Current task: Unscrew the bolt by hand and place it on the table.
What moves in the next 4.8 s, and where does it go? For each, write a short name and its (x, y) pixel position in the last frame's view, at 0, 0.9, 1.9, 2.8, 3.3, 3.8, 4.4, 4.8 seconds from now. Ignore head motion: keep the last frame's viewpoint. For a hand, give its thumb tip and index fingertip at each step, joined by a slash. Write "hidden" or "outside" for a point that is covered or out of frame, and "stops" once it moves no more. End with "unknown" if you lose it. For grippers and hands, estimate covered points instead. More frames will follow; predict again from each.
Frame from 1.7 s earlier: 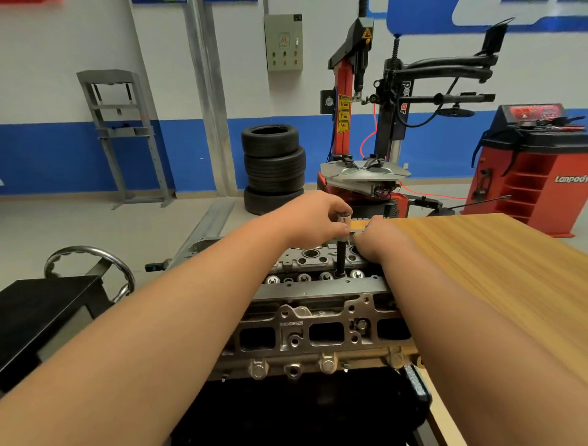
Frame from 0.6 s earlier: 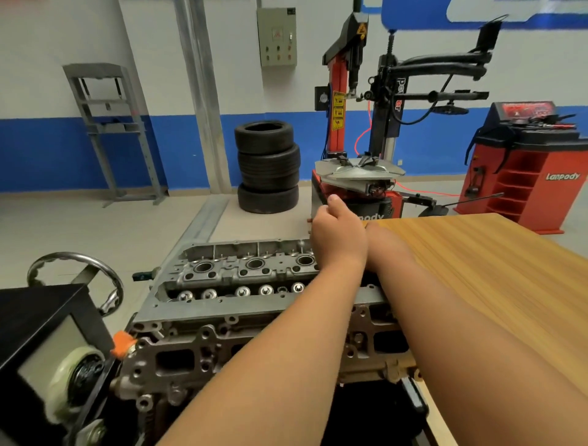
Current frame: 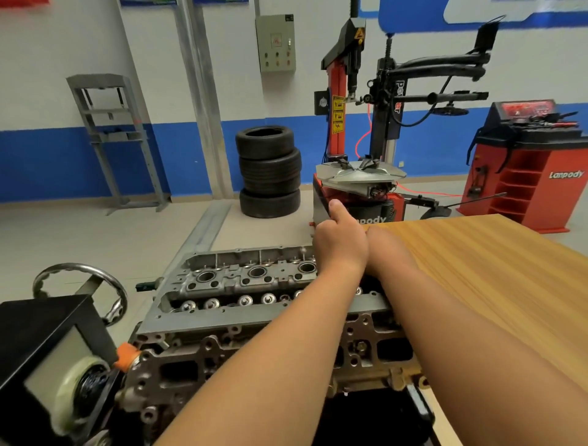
left hand: (332, 198)/(358, 231) (332, 267)/(333, 277) (345, 262)/(344, 264) (352, 259)/(341, 268) (336, 261)/(336, 266) (337, 270)/(338, 269) (345, 277)/(335, 273) (346, 280)/(340, 273)
right hand: (353, 241)/(359, 240) (315, 209)/(312, 224) (321, 223)/(346, 227) (322, 222)/(344, 230) (320, 208)/(318, 229) (318, 204)/(317, 225) (316, 210)/(315, 237) (320, 206)/(315, 222)

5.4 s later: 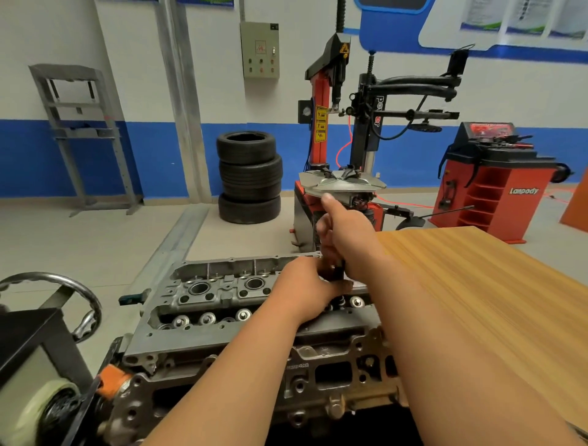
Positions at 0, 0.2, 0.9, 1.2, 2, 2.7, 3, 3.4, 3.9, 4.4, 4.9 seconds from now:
left hand: (349, 282)/(341, 284) (353, 283)/(344, 286) (344, 285)/(335, 292) (348, 282)/(346, 279) (353, 272)/(340, 276) (358, 272)/(340, 274) (349, 272)/(349, 272) (360, 269)/(336, 274) (358, 270)/(338, 277) (353, 271)/(341, 273) (357, 271)/(340, 272)
right hand: (318, 200)/(319, 236) (319, 205)/(321, 236) (319, 210)/(316, 238) (311, 227)/(344, 244) (320, 234)/(347, 239) (325, 242)/(349, 245) (331, 243)/(340, 248) (330, 243)/(338, 250) (323, 240)/(349, 243) (314, 234)/(348, 239) (314, 237)/(344, 236)

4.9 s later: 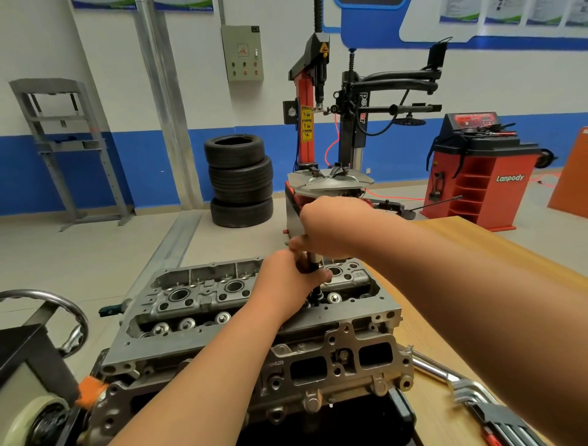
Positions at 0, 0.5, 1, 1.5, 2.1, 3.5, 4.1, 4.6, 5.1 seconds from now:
black bit socket with chrome top: (314, 269) (313, 269) (335, 254) (343, 266) (343, 267) hidden (344, 233) (301, 245) (288, 242)
long dark cylinder head bolt: (314, 299) (315, 297) (316, 294) (317, 292) hidden (505, 365) hidden hidden hidden
left hand: (332, 268)/(316, 270) (325, 286)/(318, 282) (323, 291)/(323, 282) (330, 253)/(320, 247) (331, 287)/(320, 282) (351, 274)/(342, 272) (275, 262)/(278, 266) (280, 263)/(280, 262) (289, 248)/(292, 254)
right hand: (288, 237)/(317, 235) (295, 241)/(302, 234) (334, 213)/(333, 221) (349, 227)/(343, 237) (351, 230)/(348, 243) (515, 376)/(523, 370) (338, 179)/(338, 201) (285, 206)/(288, 224) (290, 217)/(281, 224)

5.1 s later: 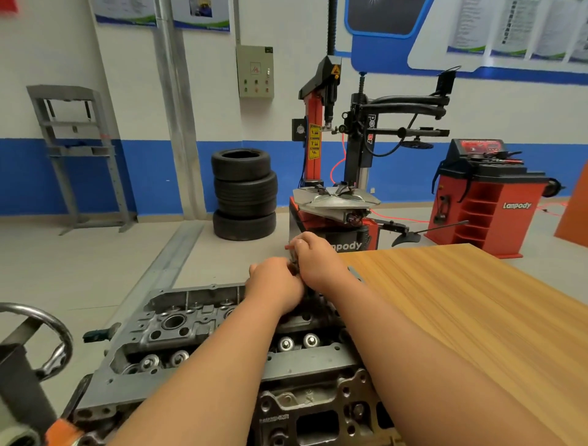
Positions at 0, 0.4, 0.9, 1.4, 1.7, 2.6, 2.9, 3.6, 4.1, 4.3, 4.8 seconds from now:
black bit socket with chrome top: (296, 267) (309, 267) (302, 267) (303, 273) (315, 275) stops
left hand: (297, 273)/(299, 279) (316, 277)/(312, 291) (306, 273)/(306, 278) (314, 280)/(305, 287) (321, 282)/(313, 284) (325, 277)/(308, 287) (321, 278)/(311, 286) (323, 278)/(314, 288) (325, 276)/(312, 289) (321, 276)/(316, 281) (321, 283)/(309, 288)
right hand: (299, 239)/(289, 246) (310, 249)/(295, 243) (305, 243)/(290, 240) (294, 238)/(289, 238) (297, 222)/(297, 241) (295, 251)/(314, 256) (302, 248)/(302, 244) (302, 247)/(307, 254) (302, 251)/(301, 252) (299, 250)/(301, 246) (306, 251)/(298, 242)

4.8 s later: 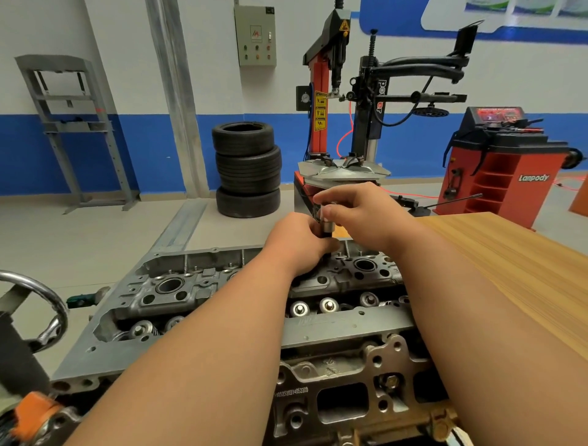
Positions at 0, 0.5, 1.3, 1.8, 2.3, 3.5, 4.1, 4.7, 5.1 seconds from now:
left hand: (338, 244)/(324, 250) (338, 241)/(333, 245) (343, 240)/(332, 244) (339, 238)/(333, 243) (340, 236)/(330, 245) (340, 235)/(334, 251) (345, 235)/(325, 242) (344, 232)/(327, 241) (342, 230)/(329, 240)
right hand: (321, 207)/(311, 198) (320, 208)/(311, 205) (322, 205)/(313, 209) (321, 206)/(313, 205) (319, 204)/(314, 204) (317, 208)/(321, 218) (307, 207)/(323, 211) (316, 198)/(326, 209) (312, 201)/(321, 208)

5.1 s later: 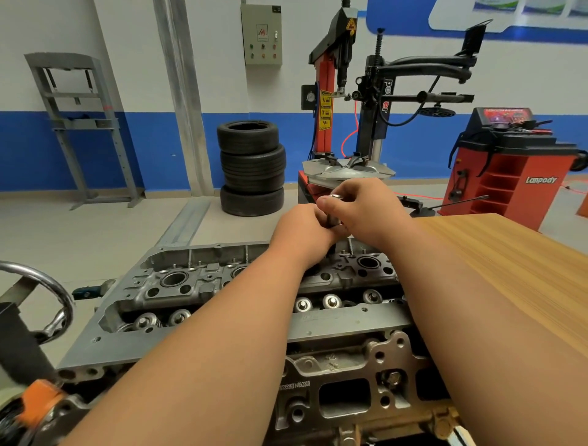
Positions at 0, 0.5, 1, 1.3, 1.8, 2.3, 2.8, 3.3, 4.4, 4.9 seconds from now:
right hand: (317, 198)/(325, 205) (316, 202)/(321, 203) (310, 196)/(334, 199) (325, 196)/(314, 195) (324, 197)/(317, 202) (326, 202)/(320, 213) (328, 193)/(325, 201) (324, 198)/(319, 207) (316, 201)/(322, 209) (318, 200)/(326, 207)

